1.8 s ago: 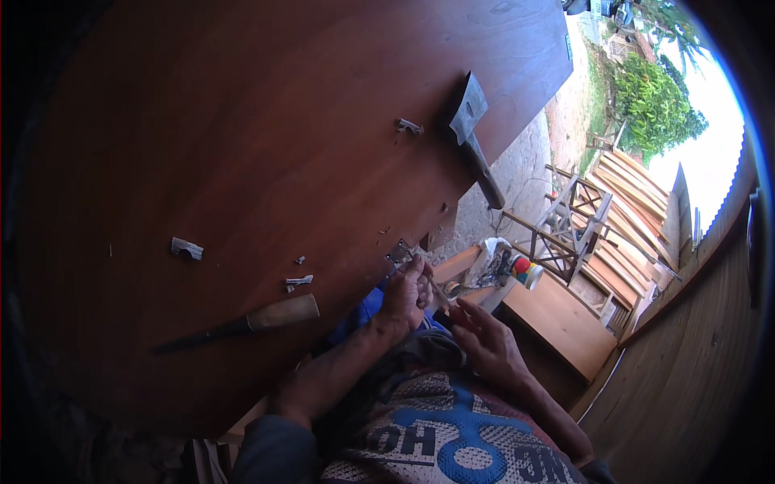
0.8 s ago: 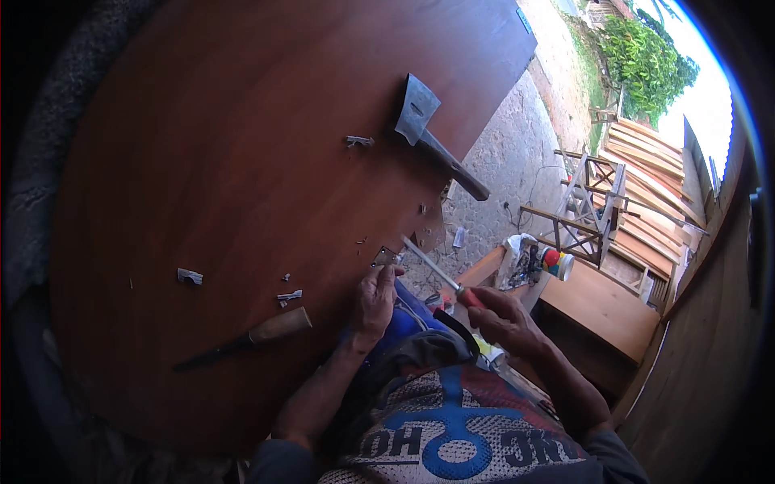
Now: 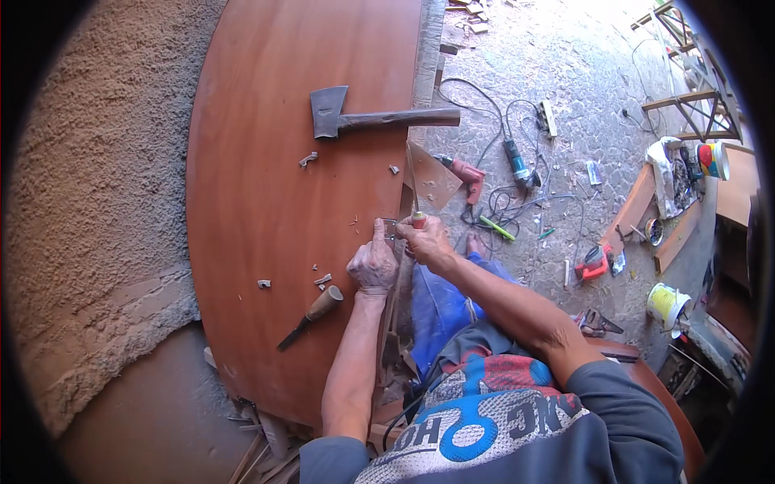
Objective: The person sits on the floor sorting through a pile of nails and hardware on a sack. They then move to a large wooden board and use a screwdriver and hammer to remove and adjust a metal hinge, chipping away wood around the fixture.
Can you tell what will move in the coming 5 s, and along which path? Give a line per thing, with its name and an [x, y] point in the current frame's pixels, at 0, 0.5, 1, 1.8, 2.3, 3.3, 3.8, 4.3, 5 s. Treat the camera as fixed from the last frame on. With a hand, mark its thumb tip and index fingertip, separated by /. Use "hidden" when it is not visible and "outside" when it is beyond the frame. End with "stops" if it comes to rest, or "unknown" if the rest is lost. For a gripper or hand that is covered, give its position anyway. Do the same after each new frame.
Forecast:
red-handled screwdriver: [417, 211] [417, 210] [433, 230] [422, 273] [412, 264] [411, 259] [418, 252] [421, 259] [417, 263]
left hand: [383, 242]/[377, 218] [381, 240]/[377, 217] [380, 233]/[373, 217] [414, 229]/[430, 243] [416, 227]/[432, 239] [420, 230]/[427, 241] [416, 222]/[426, 233] [416, 227]/[425, 239] [420, 234]/[427, 244]
right hand: [398, 227]/[399, 233] [397, 226]/[397, 233] [442, 261]/[441, 223] [440, 312]/[425, 280] [434, 309]/[416, 271] [410, 280]/[419, 262] [431, 305]/[420, 256] [417, 278]/[434, 265] [419, 299]/[422, 260]

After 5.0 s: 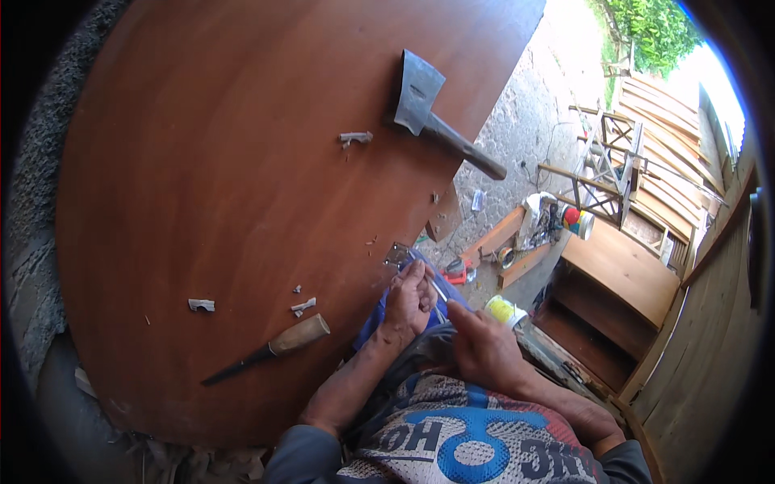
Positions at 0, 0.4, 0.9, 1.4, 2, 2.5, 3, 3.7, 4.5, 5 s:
red-handled screwdriver: [451, 305] [457, 306] [410, 233] [414, 226] [410, 228] [432, 249] [433, 290] [409, 303] [412, 220] [400, 220]
left hand: [417, 259]/[427, 273] [413, 250]/[419, 262] [373, 255]/[371, 236] [371, 251]/[369, 233] [375, 250]/[371, 232] [353, 256]/[361, 243] [360, 308]/[411, 270] [386, 299]/[396, 273] [381, 270]/[377, 262] [387, 263]/[383, 261]
right hand: [457, 341]/[454, 303] [466, 324]/[453, 305] [393, 248]/[387, 245] [393, 239]/[386, 242] [392, 242]/[384, 236] [420, 265]/[411, 255] [428, 301]/[431, 294] [409, 313]/[406, 302] [401, 241]/[400, 241] [399, 237]/[401, 233]

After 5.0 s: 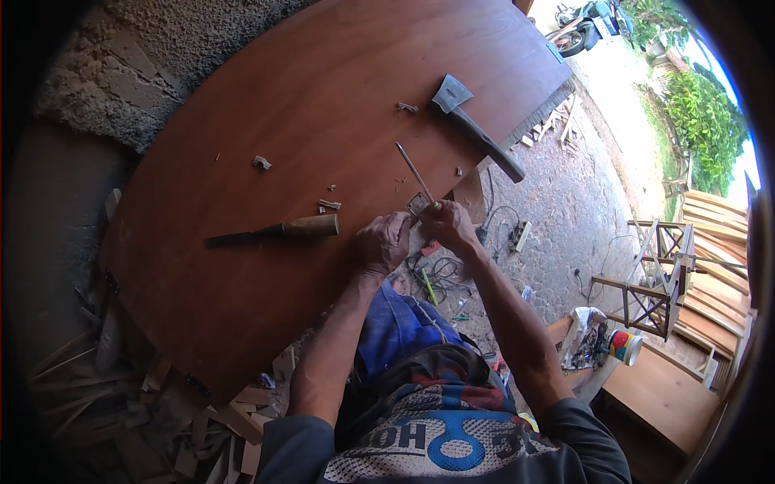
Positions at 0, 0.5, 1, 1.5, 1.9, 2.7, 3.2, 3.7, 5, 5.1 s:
red-handled screwdriver: [430, 198] [425, 196] [420, 201] [417, 202] [419, 196] [417, 193] [417, 196] [443, 193] [400, 288] [400, 287]
left hand: [408, 221]/[406, 220] [407, 221]/[405, 220] [407, 221]/[404, 219] [407, 218]/[405, 217] [407, 218]/[405, 218] [407, 219]/[405, 218] [407, 222]/[404, 221] [408, 218]/[405, 217] [365, 226]/[354, 218] [390, 230]/[379, 221]
right hand: [425, 209]/[429, 216] [421, 209]/[428, 214] [421, 212]/[428, 211] [425, 213]/[425, 209] [418, 207]/[423, 205] [415, 204]/[423, 203] [415, 211]/[423, 209] [439, 215]/[438, 206] [400, 293]/[399, 295] [404, 295]/[403, 295]

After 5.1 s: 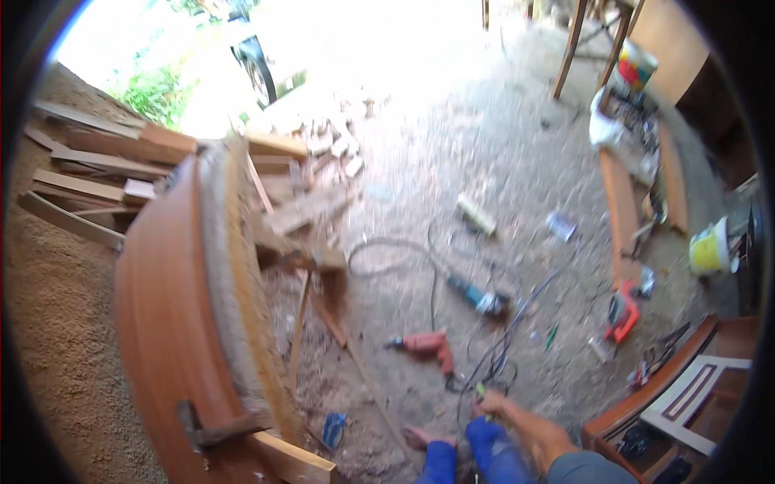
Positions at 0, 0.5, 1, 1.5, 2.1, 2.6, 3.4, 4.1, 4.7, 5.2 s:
red-handled screwdriver: [466, 411] outside hidden outside outside outside outside outside outside outside
green-handled hammer: [482, 392] [450, 437] outside outside outside outside [236, 481] stops
right hand: [477, 411]/[478, 408] outside/[398, 453] outside outside outside outside outside outside outside outside

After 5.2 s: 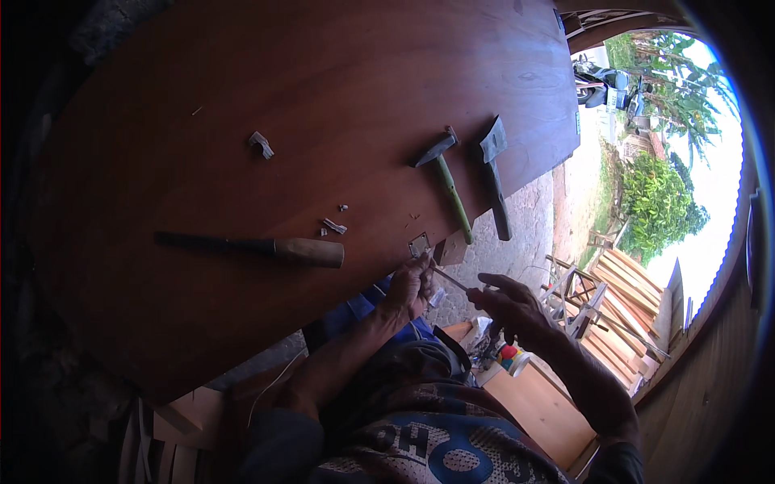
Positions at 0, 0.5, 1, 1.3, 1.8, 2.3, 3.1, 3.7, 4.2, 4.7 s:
right hand: [478, 305]/[480, 286] [487, 302]/[475, 286] [490, 291]/[478, 289] [484, 321]/[478, 292] [474, 319]/[475, 286] [472, 316]/[467, 292] [485, 290]/[484, 274] [484, 301]/[473, 290] [478, 302]/[470, 291] [476, 299]/[471, 289]

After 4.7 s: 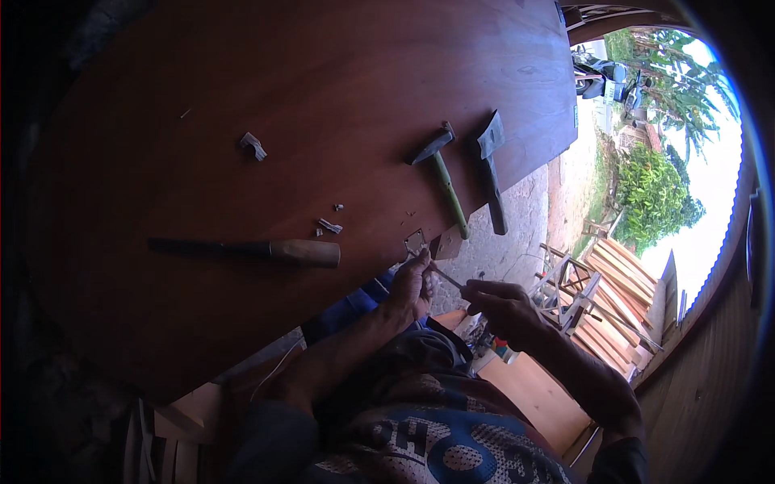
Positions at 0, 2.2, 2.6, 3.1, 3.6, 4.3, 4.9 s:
red-handled screwdriver: [464, 289] [423, 220] [383, 200] stops
small metal screws: hidden hidden [364, 248] [382, 246] hidden hidden hidden
left hand: [423, 251]/[430, 267] [347, 243]/[387, 259] [329, 209]/[386, 199] [347, 204]/[401, 199] [381, 221]/[420, 217] [387, 254]/[411, 255] [395, 261]/[412, 238]
right hand: [473, 297]/[468, 286] [404, 246]/[426, 216] [380, 229]/[403, 195] [400, 265]/[405, 256] [405, 274]/[409, 262] [419, 286]/[423, 279] [408, 292]/[410, 278]

